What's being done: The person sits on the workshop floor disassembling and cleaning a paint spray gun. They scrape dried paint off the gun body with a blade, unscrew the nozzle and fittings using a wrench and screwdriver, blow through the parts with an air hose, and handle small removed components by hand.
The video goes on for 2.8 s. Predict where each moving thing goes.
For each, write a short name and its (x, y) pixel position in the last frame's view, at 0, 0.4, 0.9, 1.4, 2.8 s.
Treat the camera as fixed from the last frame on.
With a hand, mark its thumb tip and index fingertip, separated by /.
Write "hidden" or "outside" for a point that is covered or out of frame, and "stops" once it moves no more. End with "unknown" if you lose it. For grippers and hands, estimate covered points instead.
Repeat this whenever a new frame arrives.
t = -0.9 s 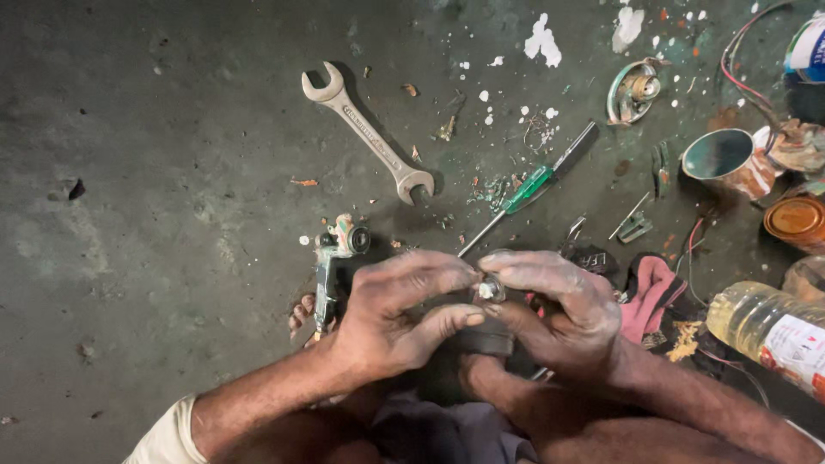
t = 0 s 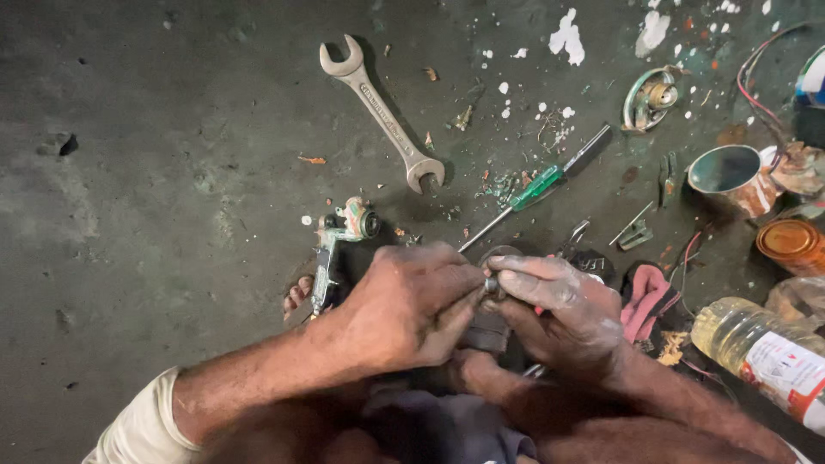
small metal spray gun nozzle: (491, 286) (496, 292) (502, 285) (503, 281) (464, 281)
left hand: (467, 305)/(483, 283) (480, 305)/(474, 287) (471, 288)/(459, 286) (456, 299)/(469, 264) (399, 257)/(378, 276)
right hand: (491, 297)/(502, 278) (500, 312)/(508, 275) (522, 299)/(510, 262) (519, 298)/(504, 261) (480, 290)/(461, 262)

